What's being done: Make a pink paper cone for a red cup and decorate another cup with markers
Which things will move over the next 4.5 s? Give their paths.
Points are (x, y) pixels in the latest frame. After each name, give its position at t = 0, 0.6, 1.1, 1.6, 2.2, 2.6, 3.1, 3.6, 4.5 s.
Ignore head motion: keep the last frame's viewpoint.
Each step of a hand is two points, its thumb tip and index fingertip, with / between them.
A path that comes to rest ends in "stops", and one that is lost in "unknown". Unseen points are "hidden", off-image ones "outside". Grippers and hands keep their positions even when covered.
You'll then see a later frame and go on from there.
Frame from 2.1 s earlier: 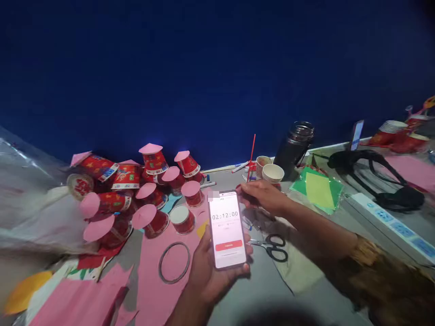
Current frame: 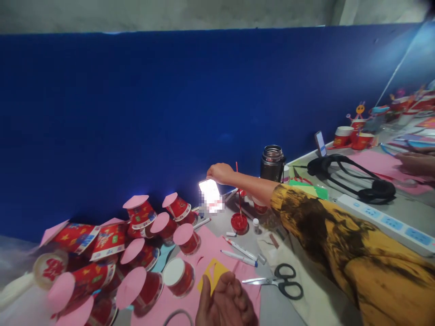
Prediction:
pink paper circle: hidden hidden hidden hidden (230, 305) (232, 291) (241, 298) (241, 292) (232, 287)
left hand: (212, 273)/(229, 276) (218, 273)/(224, 325) unknown
right hand: (206, 178)/(207, 174) outside unknown

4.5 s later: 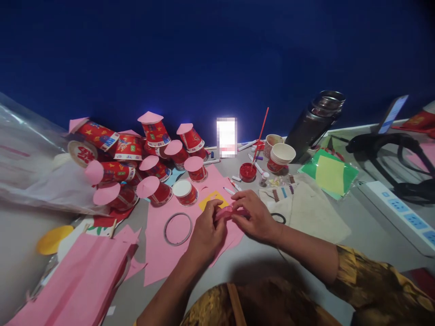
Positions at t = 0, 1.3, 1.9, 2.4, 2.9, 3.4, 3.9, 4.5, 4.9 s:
pink paper circle: (225, 213) (214, 209) (203, 192) (209, 197) (210, 198) (209, 200) (206, 202) stops
black-handled scissors: (273, 217) (267, 218) (233, 222) (234, 224) (233, 225) (233, 225) (233, 227) stops
left hand: (223, 218)/(223, 205) (210, 209)/(205, 221) (196, 194)/(193, 207) (204, 198)/(200, 209) (206, 198)/(201, 209) (206, 197)/(206, 206) (208, 198)/(208, 208) (211, 199)/(211, 207) (209, 202)/(208, 211)
right hand: (233, 213)/(232, 210) (276, 226)/(278, 227) (235, 242)/(238, 237) (238, 241)/(239, 239) (235, 241)/(240, 238) (232, 242)/(241, 240) (230, 246)/(241, 241) stops

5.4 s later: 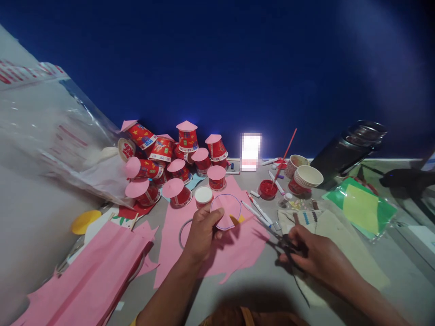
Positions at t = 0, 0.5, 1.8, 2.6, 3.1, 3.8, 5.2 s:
pink paper circle: (226, 212) (238, 216) (231, 217) (235, 219) (237, 220) (237, 224) (228, 228)
black-handled scissors: (281, 242) (313, 243) (319, 236) stops
white glue stick: (287, 199) (287, 199) (289, 197) (272, 211) (254, 232) (261, 241) (285, 217)
left hand: (227, 208)/(223, 217) (241, 217)/(232, 227) (238, 219)/(231, 220) unknown
right hand: (283, 254)/(296, 250) (316, 254)/(324, 252) (286, 203)/(287, 197) (268, 214)/(261, 215) (253, 254)/(258, 239) (267, 256)/(261, 249) (289, 211)/(283, 215)

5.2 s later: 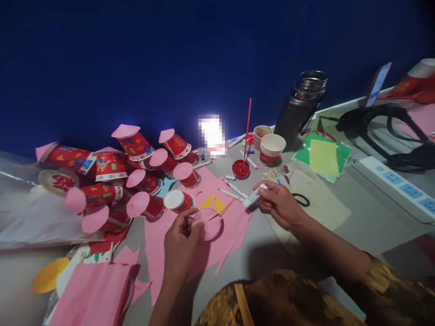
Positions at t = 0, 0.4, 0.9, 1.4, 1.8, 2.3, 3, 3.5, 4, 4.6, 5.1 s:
pink paper circle: (207, 224) (218, 222) (222, 221) (206, 229) (205, 234) (199, 229) (200, 230) (209, 217) stops
white glue stick: (255, 196) (249, 195) (244, 201) (230, 190) (217, 197) (216, 197) (215, 197) (228, 185) (221, 211) (216, 200) (214, 205)
left hand: (203, 221)/(197, 211) (209, 221)/(206, 211) (213, 223)/(212, 211) (200, 227)/(193, 219) (197, 231)/(192, 223) (193, 229)/(187, 220) (192, 229)/(190, 221) (206, 225)/(210, 218) (212, 224)/(216, 222) (211, 224)/(213, 216) (212, 223)/(211, 215)
right hand: (257, 189)/(256, 192) (251, 189)/(251, 192) (239, 192)/(244, 198) (225, 199)/(228, 197) (218, 201)/(220, 196) (216, 205)/(218, 199) (215, 199)/(216, 193) (223, 191)/(221, 189) (216, 217)/(214, 214) (212, 205)/(211, 204) (209, 211)/(212, 208)

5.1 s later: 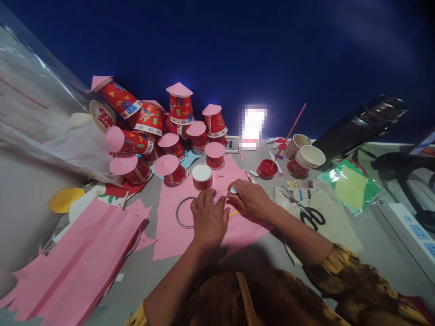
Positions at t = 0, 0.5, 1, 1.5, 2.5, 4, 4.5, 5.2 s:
pink paper circle: (223, 199) (223, 201) (223, 201) (226, 201) (228, 199) (227, 203) (227, 201) (234, 200)
white glue stick: (232, 191) (238, 187) (236, 188) (240, 185) (248, 180) (236, 187) (241, 181) (255, 191)
left hand: (225, 207)/(225, 200) (224, 207)/(225, 199) (224, 207)/(225, 198) (224, 206)/(225, 199) (224, 207)/(223, 195) (221, 200)/(224, 196) (221, 201)/(225, 204) (228, 198)/(225, 184)
right hand: (227, 195)/(229, 193) (231, 190)/(231, 188) (229, 192)/(231, 188) (232, 188)/(233, 186) (241, 181)/(240, 181) (230, 190)/(228, 188) (235, 183)/(234, 181) (246, 187)/(247, 190)

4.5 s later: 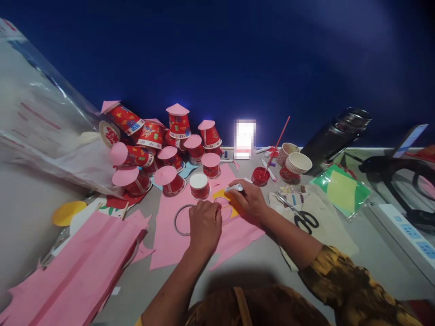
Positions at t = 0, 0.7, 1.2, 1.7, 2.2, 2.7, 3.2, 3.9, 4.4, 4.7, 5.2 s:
pink paper circle: (223, 209) (229, 206) (225, 190) (224, 197) (229, 200) (228, 206) (228, 209) stops
white glue stick: (235, 188) (249, 197) (245, 198) (246, 195) (246, 197) (242, 196) (241, 198) stops
left hand: (218, 209)/(222, 211) (222, 204)/(220, 191) (224, 192)/(212, 179) (222, 194)/(216, 201) (225, 193)/(220, 203) (224, 195)/(224, 201) (227, 198)/(227, 201) (232, 203)/(230, 208) (225, 197)/(225, 207) (230, 206)/(222, 219) (226, 201)/(227, 209)
right hand: (230, 190)/(229, 189) (239, 193)/(241, 197) (234, 194)/(239, 199) (235, 193)/(238, 198) (236, 193)/(239, 199) (233, 198)/(237, 203) (232, 200)/(238, 205) (232, 204)/(237, 208) (234, 199)/(238, 205) (232, 201)/(236, 206) (231, 202)/(234, 206)

